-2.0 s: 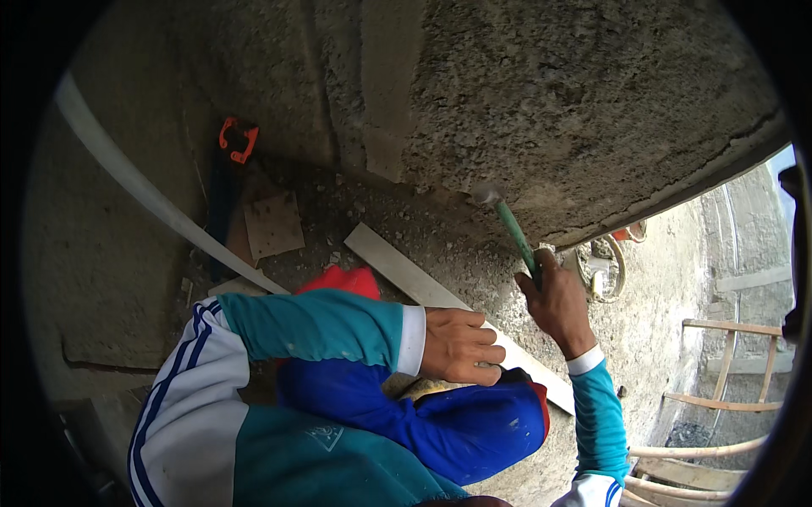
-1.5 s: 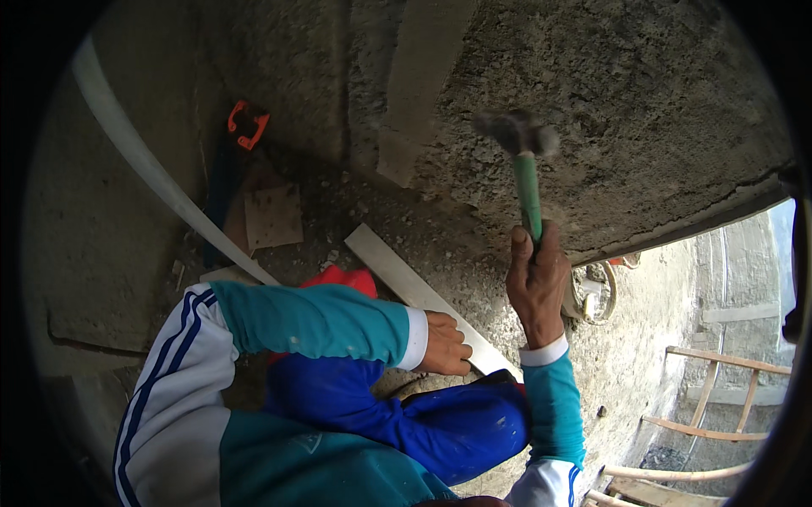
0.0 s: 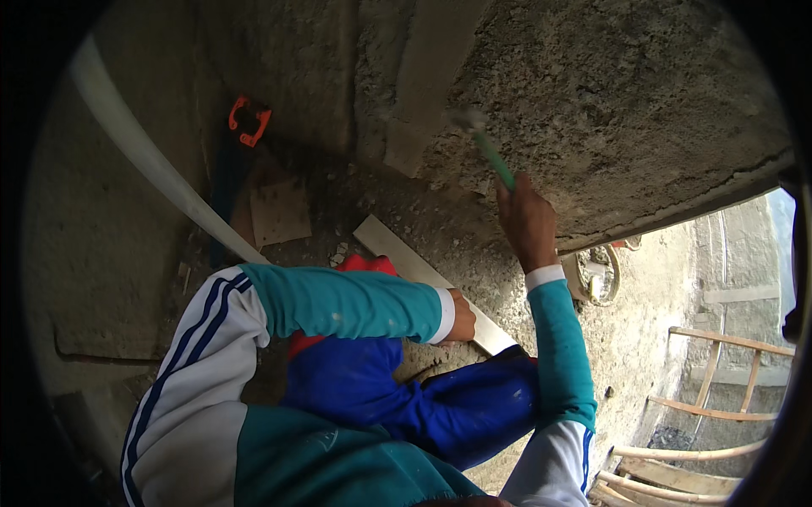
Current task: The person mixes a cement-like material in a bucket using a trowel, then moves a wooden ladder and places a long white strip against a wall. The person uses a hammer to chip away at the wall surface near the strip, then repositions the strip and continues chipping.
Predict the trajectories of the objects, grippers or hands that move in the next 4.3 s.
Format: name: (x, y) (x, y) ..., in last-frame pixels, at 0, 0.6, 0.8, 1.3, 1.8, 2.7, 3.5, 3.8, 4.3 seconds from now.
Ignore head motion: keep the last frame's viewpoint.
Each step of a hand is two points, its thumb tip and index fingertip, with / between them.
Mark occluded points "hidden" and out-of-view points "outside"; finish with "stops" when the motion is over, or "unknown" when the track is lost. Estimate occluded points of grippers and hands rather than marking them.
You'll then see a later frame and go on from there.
hammer with green handle: (492, 157) (491, 182) (469, 175) (488, 178) (472, 187) (505, 187) (542, 190) (556, 206) (606, 228)
right hand: (500, 190)/(517, 191) (494, 199)/(510, 198) (491, 203)/(506, 199) (490, 202)/(507, 198) (486, 214)/(504, 209) (513, 214)/(528, 211) (535, 214)/(547, 216) (550, 226)/(561, 232) (562, 216)/(564, 221)

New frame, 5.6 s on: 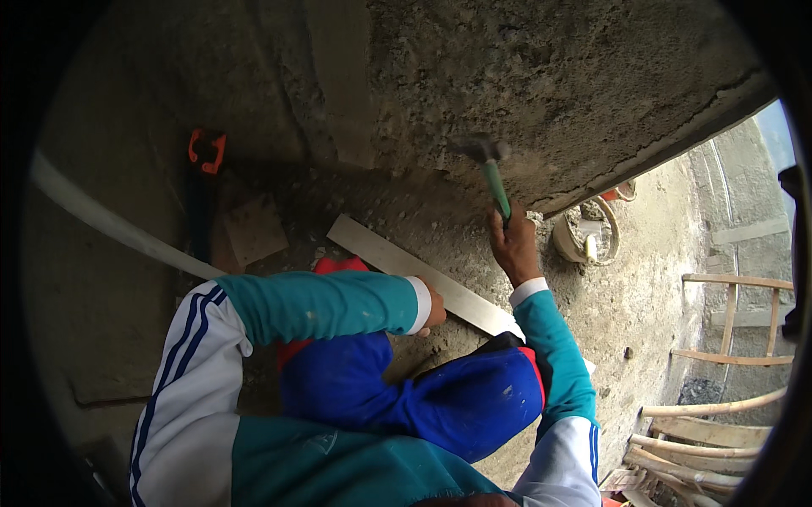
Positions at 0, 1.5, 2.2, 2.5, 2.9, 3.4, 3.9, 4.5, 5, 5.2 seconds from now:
hammer with green handle: (497, 188) (569, 261) (544, 260) (547, 273) (539, 264) (556, 216) (545, 227) (477, 187) (520, 247) (521, 290)
left hand: (419, 331)/(417, 317) (439, 162)/(444, 178) (438, 169)/(442, 181) (440, 169)/(436, 187) (440, 169)/(434, 186) (441, 158)/(438, 175) (439, 166)/(435, 181) (407, 186)/(403, 193) (437, 165)/(439, 179) (434, 169)/(433, 184)
right hand: (489, 210)/(501, 212) (558, 294)/(571, 309) (538, 288)/(553, 304) (541, 294)/(555, 312) (536, 290)/(552, 310) (548, 252)/(557, 270) (540, 259)/(546, 280) (476, 214)/(487, 214) (513, 270)/(517, 280) (510, 307)/(510, 320)

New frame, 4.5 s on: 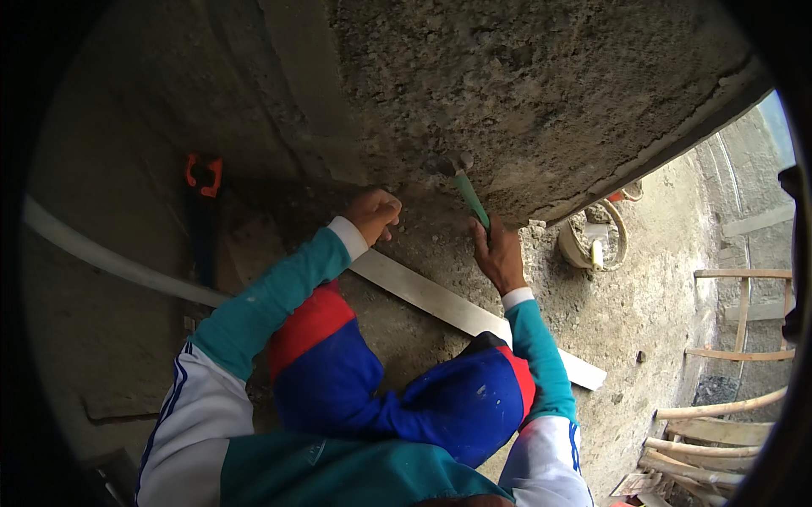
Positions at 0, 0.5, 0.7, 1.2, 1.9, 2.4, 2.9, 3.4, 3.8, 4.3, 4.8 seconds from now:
hammer with green handle: (472, 200) (519, 260) (522, 303) (504, 309) (498, 312) (502, 314) (494, 321) (484, 323) (480, 319) (486, 323) (487, 321)
left hand: (399, 203)/(397, 209) (432, 179)/(435, 192) (430, 182)/(429, 198) (426, 188)/(428, 198) (424, 187)/(424, 202) (425, 181)/(426, 198) (425, 177)/(426, 193) (424, 185)/(424, 199) (426, 185)/(426, 197) (427, 188)/(423, 205) (434, 205)/(429, 218)
right hand: (472, 228)/(484, 227) (512, 284)/(518, 294) (512, 322)/(513, 334) (497, 325)/(498, 339) (493, 333)/(495, 347) (497, 332)/(500, 346) (489, 339)/(495, 350) (482, 341)/(488, 352) stops

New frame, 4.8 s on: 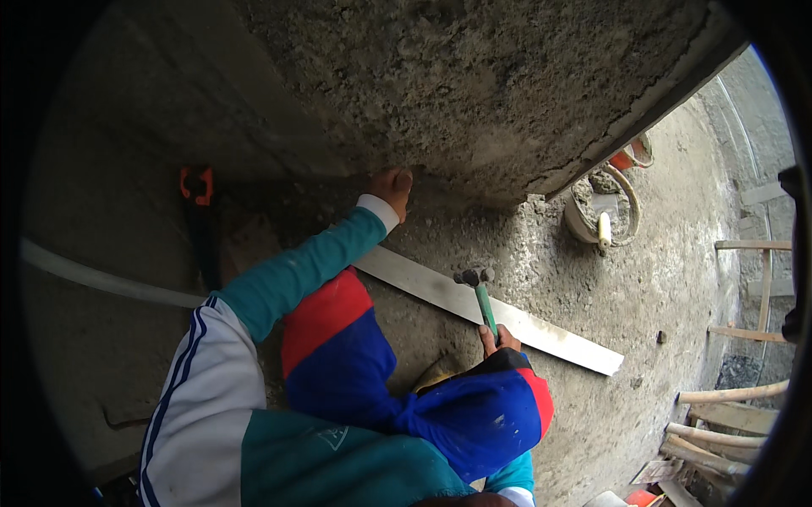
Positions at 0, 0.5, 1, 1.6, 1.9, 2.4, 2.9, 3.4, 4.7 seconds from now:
hammer with green handle: (486, 307) (459, 313) (460, 265) (460, 182) (474, 186) (467, 201) (474, 189) (428, 176) (480, 126)
left hand: (413, 188)/(410, 202) (362, 229)/(346, 224) (612, 449)/(627, 380) (489, 437)/(520, 402) (478, 423)/(504, 388) (475, 417)/(498, 381) (475, 416)/(495, 377) (469, 412)/(491, 370) (478, 427)/(507, 376)
right hand: (481, 327)/(489, 336) (465, 343)/(473, 346) (481, 348)/(488, 356) (469, 212)/(487, 205) (472, 219)/(489, 214) (456, 207)/(474, 201) (468, 207)/(482, 198) (442, 204)/(457, 195) (485, 167)/(511, 169)

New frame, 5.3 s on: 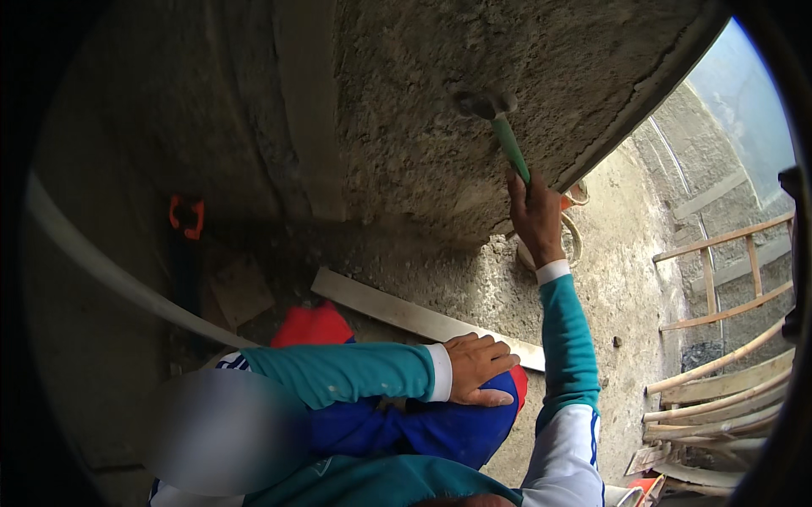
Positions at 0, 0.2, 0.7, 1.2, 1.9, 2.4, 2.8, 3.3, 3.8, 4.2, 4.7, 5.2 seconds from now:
hammer with green handle: (510, 144) (506, 155) (519, 149) (559, 151) (527, 149) (544, 127) (496, 139) (555, 100) (642, 109) (582, 113) (557, 149) (590, 193)
left hand: (506, 400)/(515, 359) (509, 404)/(517, 362) (512, 408)/(520, 364) (511, 409)/(520, 366) (513, 411)/(522, 367) (513, 403)/(519, 362) (511, 394)/(519, 363) (509, 389)/(514, 358) (513, 387)/(515, 358) (371, 457)/(342, 397) outside/(299, 491) outside
right hand: (509, 179)/(519, 187) (516, 180)/(522, 187) (507, 176)/(513, 187) (535, 180)/(536, 186) (526, 185)/(527, 195) (528, 155)/(528, 170) (497, 169)/(504, 177) (547, 135)/(539, 144) (596, 121)/(588, 134) (586, 129)/(590, 134) (577, 175)/(595, 181) (602, 203)/(624, 202)

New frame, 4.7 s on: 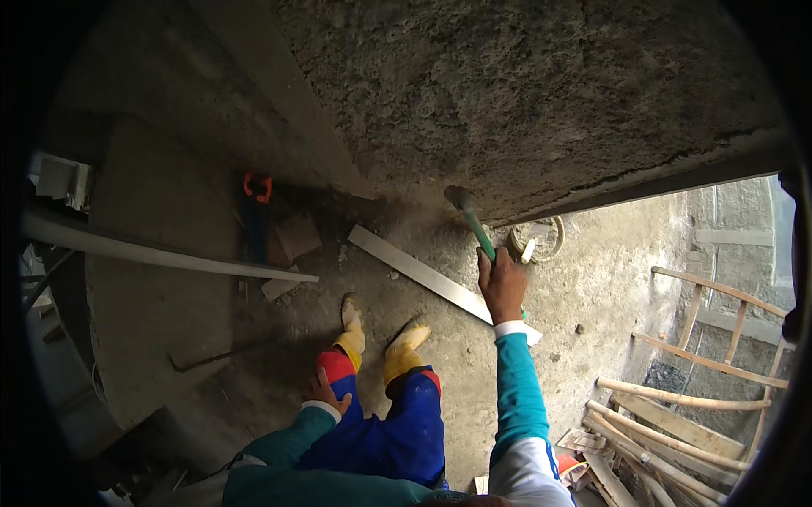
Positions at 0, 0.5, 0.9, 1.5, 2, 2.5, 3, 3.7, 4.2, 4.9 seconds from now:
hammer with green handle: (478, 232) (469, 276) (476, 251) (481, 260) (493, 219) (450, 258) (475, 375) (467, 383) (630, 137) (565, 141)
left hand: (348, 398)/(319, 367) (351, 419)/(326, 390) (348, 419)/(328, 394) (345, 415)/(333, 398) (347, 416)/(340, 409) (346, 415)/(341, 408) (322, 418)/(322, 418) (266, 388)/(267, 393) (327, 409)/(328, 416) (338, 402)/(335, 407)
right hand: (482, 253)/(497, 257) (473, 283)/(489, 285) (477, 262)/(493, 264) (474, 254)/(491, 253) (502, 241)/(510, 242) (474, 238)/(473, 229) (466, 397)/(473, 398) (458, 417)/(457, 425) (627, 209)/(616, 231) (568, 211)/(585, 214)

